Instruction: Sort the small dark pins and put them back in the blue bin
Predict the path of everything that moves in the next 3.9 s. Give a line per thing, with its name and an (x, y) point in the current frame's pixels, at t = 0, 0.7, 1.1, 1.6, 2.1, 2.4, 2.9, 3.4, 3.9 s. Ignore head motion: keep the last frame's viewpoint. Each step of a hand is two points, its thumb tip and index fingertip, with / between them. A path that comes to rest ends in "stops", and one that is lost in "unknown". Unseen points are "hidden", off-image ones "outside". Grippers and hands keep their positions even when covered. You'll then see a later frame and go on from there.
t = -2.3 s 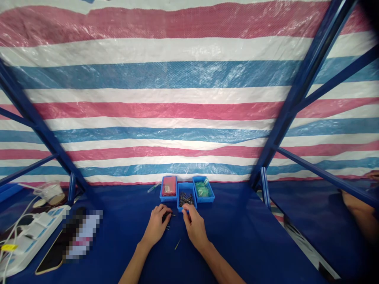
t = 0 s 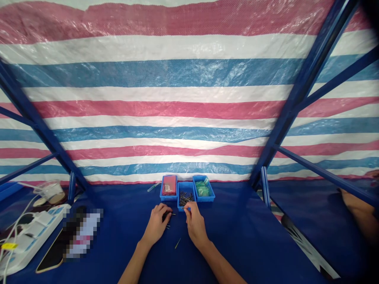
left hand: (171, 212)/(173, 213) (171, 212)/(173, 213) (171, 212)/(173, 212) (171, 212)/(173, 212) (171, 213)/(173, 213) (170, 213)/(173, 210) (172, 214)/(173, 216) (173, 214)/(171, 215) (175, 219)/(174, 216)
right hand: (187, 208)/(184, 210) (185, 210)/(185, 211) (184, 211)/(183, 212) (187, 209)/(182, 203) (185, 210)/(181, 205) (184, 212)/(180, 208) (179, 217)/(176, 219) (177, 221)/(174, 221) (177, 221)/(175, 220)

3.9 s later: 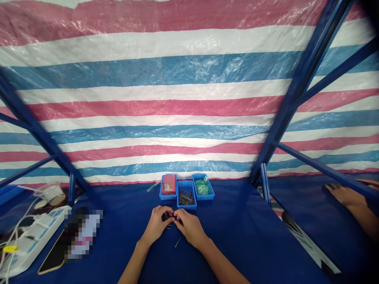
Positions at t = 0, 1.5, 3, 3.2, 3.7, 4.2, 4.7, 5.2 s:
right hand: (177, 219)/(175, 218) (179, 217)/(178, 219) (181, 217)/(180, 218) (180, 216)/(180, 219) (179, 214)/(179, 218) (182, 211)/(177, 209) (183, 210)/(180, 212) (181, 210)/(182, 214)

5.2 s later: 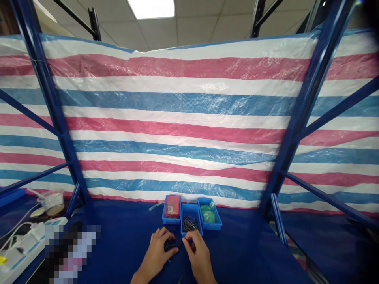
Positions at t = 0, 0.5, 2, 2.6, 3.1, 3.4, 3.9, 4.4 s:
right hand: (186, 238)/(185, 242) (187, 236)/(183, 238) (186, 237)/(184, 242) (186, 236)/(183, 239) (188, 235)/(183, 237) (188, 235)/(184, 237) (185, 238)/(186, 244) (188, 237)/(182, 235)

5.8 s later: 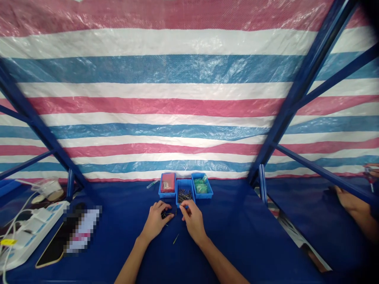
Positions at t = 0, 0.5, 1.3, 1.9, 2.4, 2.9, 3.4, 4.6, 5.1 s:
right hand: (182, 205)/(181, 208) (183, 205)/(180, 206) (184, 205)/(182, 208) (186, 202)/(186, 200) (172, 220)/(175, 220) (170, 234)/(174, 232) (182, 209)/(176, 207) (183, 205)/(184, 209) (184, 206)/(181, 208)

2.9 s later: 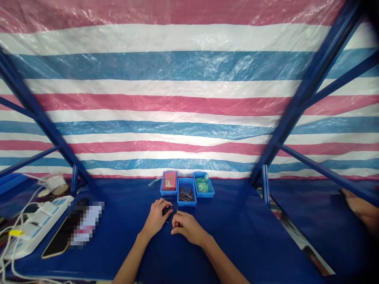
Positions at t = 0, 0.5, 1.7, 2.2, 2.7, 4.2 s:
right hand: (171, 231)/(175, 229) (183, 207)/(178, 205) (185, 204)/(185, 207) (186, 204)/(183, 206) (183, 205)/(183, 208) (184, 205)/(181, 204)

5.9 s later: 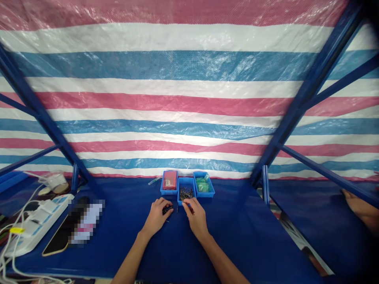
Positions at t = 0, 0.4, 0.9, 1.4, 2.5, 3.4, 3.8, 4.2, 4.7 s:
left hand: (173, 208)/(173, 207) (173, 209)/(173, 207) (173, 209)/(173, 207) (173, 208)/(173, 207) (173, 209)/(173, 206) (173, 209)/(173, 206) (173, 208)/(173, 206) (174, 210)/(173, 206) (171, 218)/(173, 207)
right hand: (185, 203)/(182, 203) (185, 204)/(182, 207) (186, 203)/(182, 201) (186, 203)/(182, 205) (184, 203)/(181, 203) (181, 212)/(180, 214) (181, 213)/(180, 214) (188, 218)/(183, 217) (189, 219)/(187, 224)

